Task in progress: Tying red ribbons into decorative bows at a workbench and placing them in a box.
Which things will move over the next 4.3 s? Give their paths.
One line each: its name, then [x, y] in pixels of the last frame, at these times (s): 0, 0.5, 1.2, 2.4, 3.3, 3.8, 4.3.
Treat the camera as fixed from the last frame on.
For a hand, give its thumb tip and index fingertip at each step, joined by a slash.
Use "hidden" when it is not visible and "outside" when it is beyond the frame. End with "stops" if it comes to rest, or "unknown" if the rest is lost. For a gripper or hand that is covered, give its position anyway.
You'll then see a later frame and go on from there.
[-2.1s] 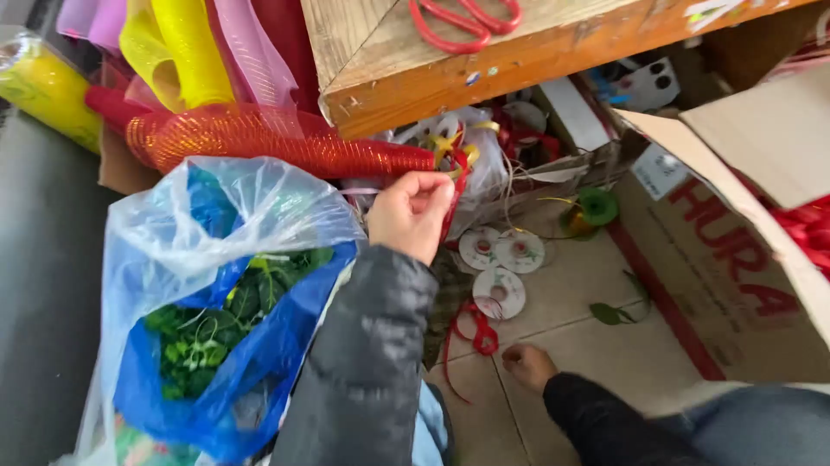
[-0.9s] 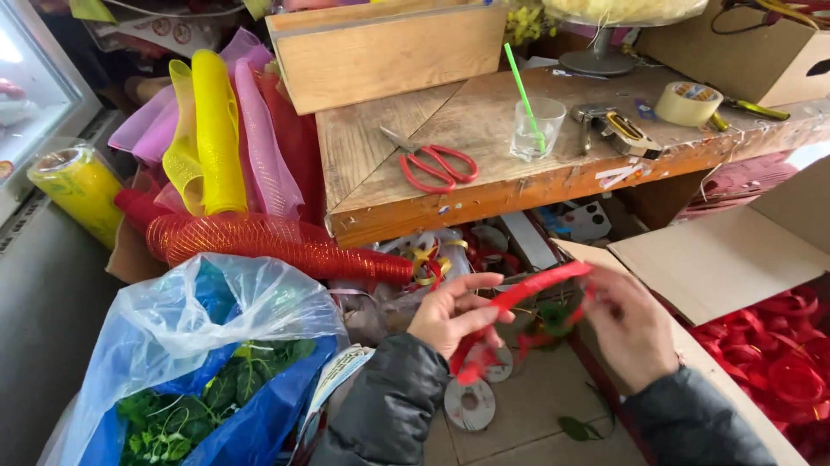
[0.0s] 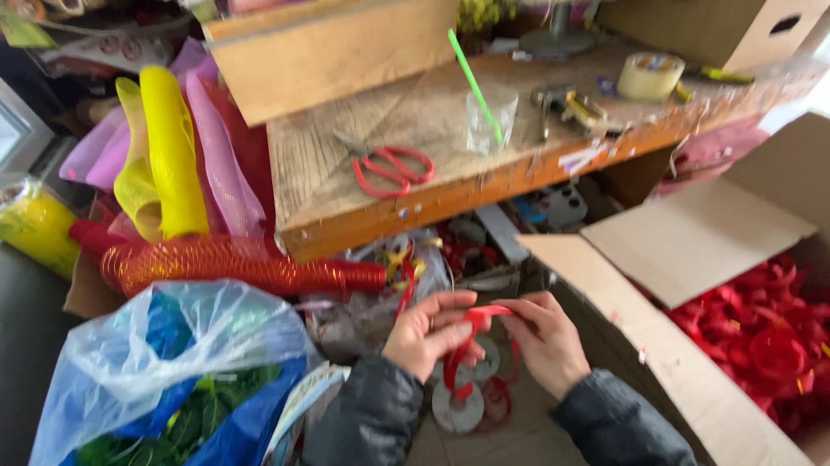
red satin ribbon with white lettering: [475, 330] [496, 329] [497, 340] [488, 333] [463, 326] stops
left hand: [470, 326]/[475, 300] [487, 339]/[488, 333] [495, 352]/[490, 332] [494, 341]/[488, 336] [473, 331]/[462, 326] stops
right hand: [506, 317]/[496, 306] [527, 298]/[513, 300] [520, 301]/[508, 301] [494, 330]/[495, 295] [681, 372]/[682, 360] [631, 326]/[627, 322] [506, 340]/[499, 335]

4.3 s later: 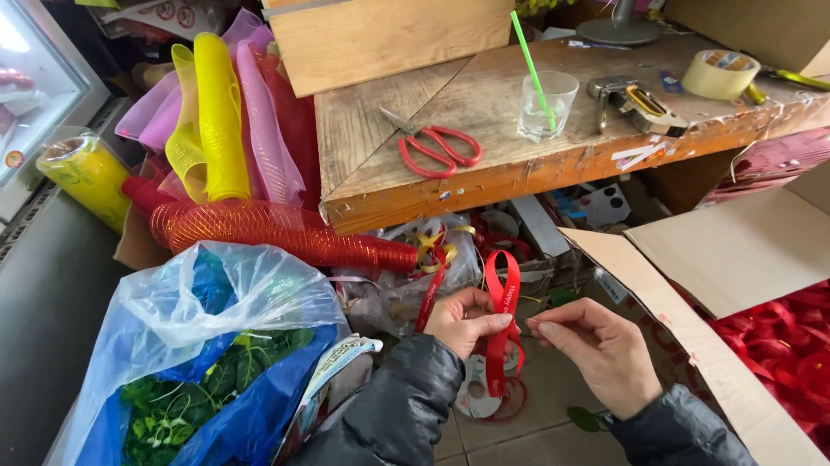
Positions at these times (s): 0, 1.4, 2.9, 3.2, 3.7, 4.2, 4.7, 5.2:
red satin ribbon with white lettering: [501, 317] [515, 318] [529, 322] [534, 322] [583, 307] [633, 359] [531, 423] outside
left hand: [509, 318]/[502, 311] [512, 320]/[513, 313] [518, 323]/[506, 290] [528, 327]/[511, 294] [560, 367]/[567, 356] [475, 299]/[496, 293] [529, 336]/[515, 379] [582, 398]/[581, 424]
right hand: [546, 329]/[537, 324] [533, 338]/[528, 331] [540, 330]/[522, 315] [540, 328]/[523, 318] [614, 285]/[613, 273] [700, 288]/[700, 274] [528, 431]/[518, 431] outside

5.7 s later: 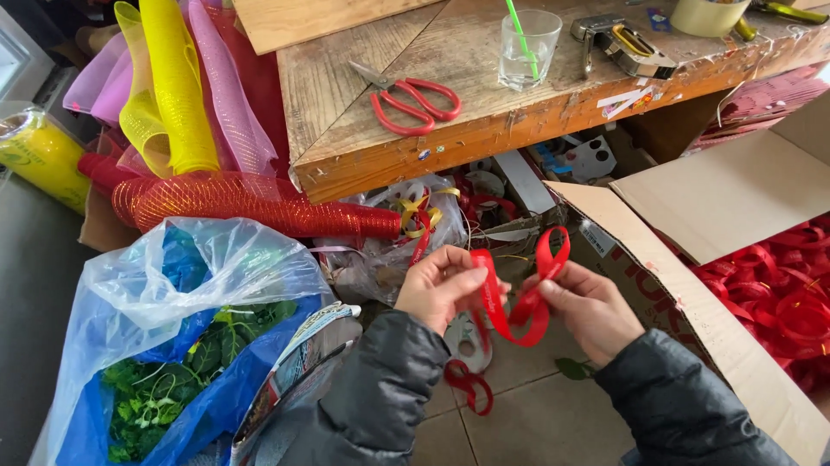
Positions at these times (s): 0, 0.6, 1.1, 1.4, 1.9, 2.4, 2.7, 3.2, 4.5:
red satin ribbon with white lettering: [529, 300] [533, 304] [531, 308] [527, 304] [529, 306] [561, 310] [564, 313] [549, 301] [540, 297]
left hand: [495, 272]/[484, 265] [512, 298]/[504, 270] [521, 308]/[512, 275] [510, 301]/[507, 274] [515, 314]/[516, 276] [523, 314]/[513, 276] [524, 306]/[522, 303] [513, 305]/[514, 282] [527, 314]/[518, 276]
right hand: [534, 285]/[527, 280] [542, 290]/[532, 284] [540, 289]/[531, 287] [527, 289]/[520, 285] [512, 297]/[511, 282] [549, 306]/[545, 318] [557, 312]/[546, 330] [548, 299]/[537, 308] [529, 296]/[527, 287]

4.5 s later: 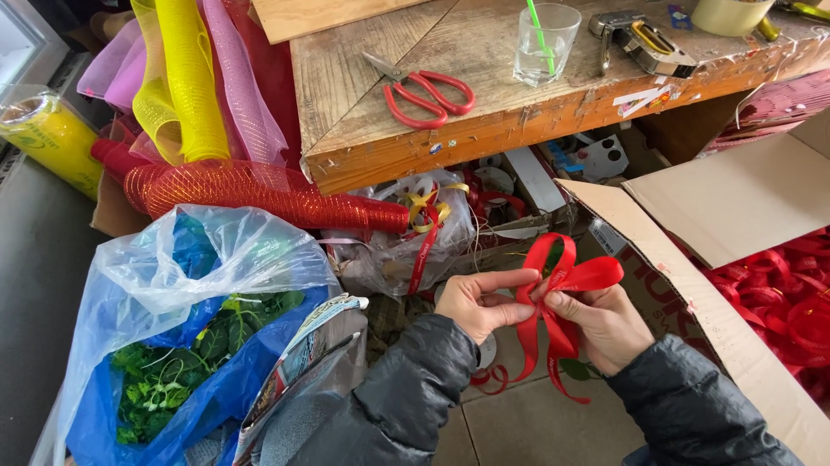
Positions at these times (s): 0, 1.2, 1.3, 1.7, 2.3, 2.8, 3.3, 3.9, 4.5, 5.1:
red satin ribbon with white lettering: [550, 295] [622, 269] [543, 294] [532, 356] [544, 300] [550, 295] [548, 296] [544, 296] [547, 300] [582, 316]
left hand: [536, 312]/[528, 273] [469, 245]/[483, 226] [524, 191]/[538, 178] [534, 290]/[516, 340] [497, 262]/[498, 265] [511, 291]/[502, 264] [517, 298]/[511, 266] [518, 297]/[516, 264] [516, 309]/[530, 278] [531, 311]/[530, 278]
right hand: [538, 294]/[536, 285] [630, 253]/[629, 260] [546, 321]/[511, 300] [520, 386]/[509, 392] [530, 296]/[528, 298] [543, 285]/[536, 283] [543, 287]/[535, 284] [542, 285]/[533, 285] [516, 295]/[521, 290] [559, 309]/[553, 327]

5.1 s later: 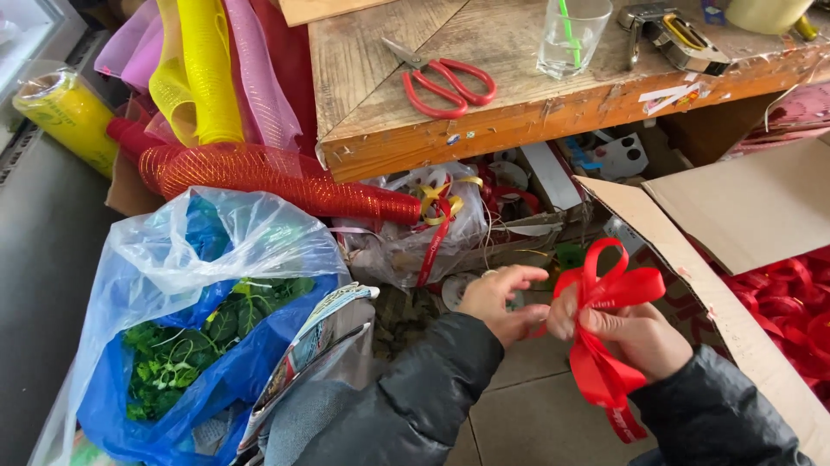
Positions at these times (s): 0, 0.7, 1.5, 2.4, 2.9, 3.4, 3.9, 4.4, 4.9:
red satin ribbon with white lettering: [600, 317] [582, 296] [568, 293] [565, 293] [651, 260] [568, 293] [534, 362] [562, 288] [570, 288]
left hand: [546, 309]/[546, 276] [535, 299]/[536, 262] [534, 306]/[545, 276] [539, 312]/[547, 271] [523, 294]/[515, 234] [536, 187]/[556, 180] [549, 300]/[546, 348] [503, 245]/[503, 250] [523, 280]/[518, 257]
right hand: [581, 310]/[572, 328] [574, 293]/[563, 297] [560, 296]/[564, 302] [541, 295]/[548, 290] [634, 242]/[632, 260] [585, 330]/[573, 338] [516, 394]/[515, 394] [545, 291]/[546, 292] [555, 283]/[555, 279]

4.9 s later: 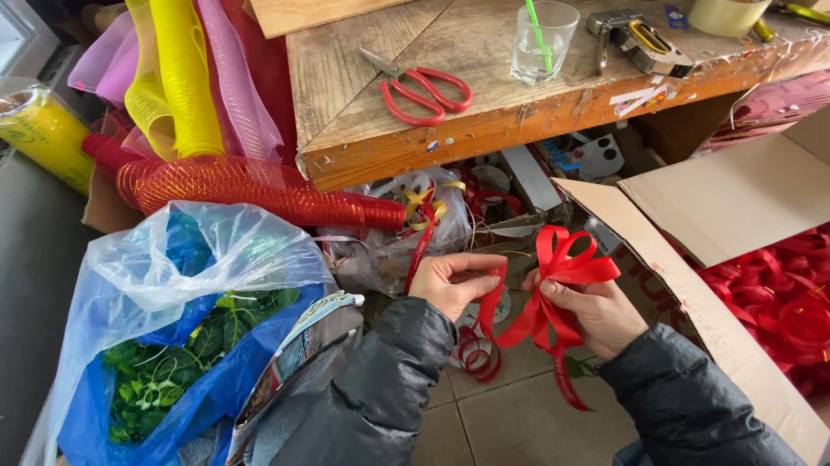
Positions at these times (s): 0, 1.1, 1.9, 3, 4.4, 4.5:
left hand: [506, 279]/[501, 257] [523, 300]/[514, 260] [513, 304]/[525, 267] [515, 288]/[510, 272] [514, 301]/[517, 270] [516, 301]/[517, 269]
right hand: [537, 281]/[537, 277] [533, 284]/[531, 283] [510, 292]/[514, 281] [549, 293]/[540, 273] [521, 285]/[522, 270] [518, 287]/[521, 272]

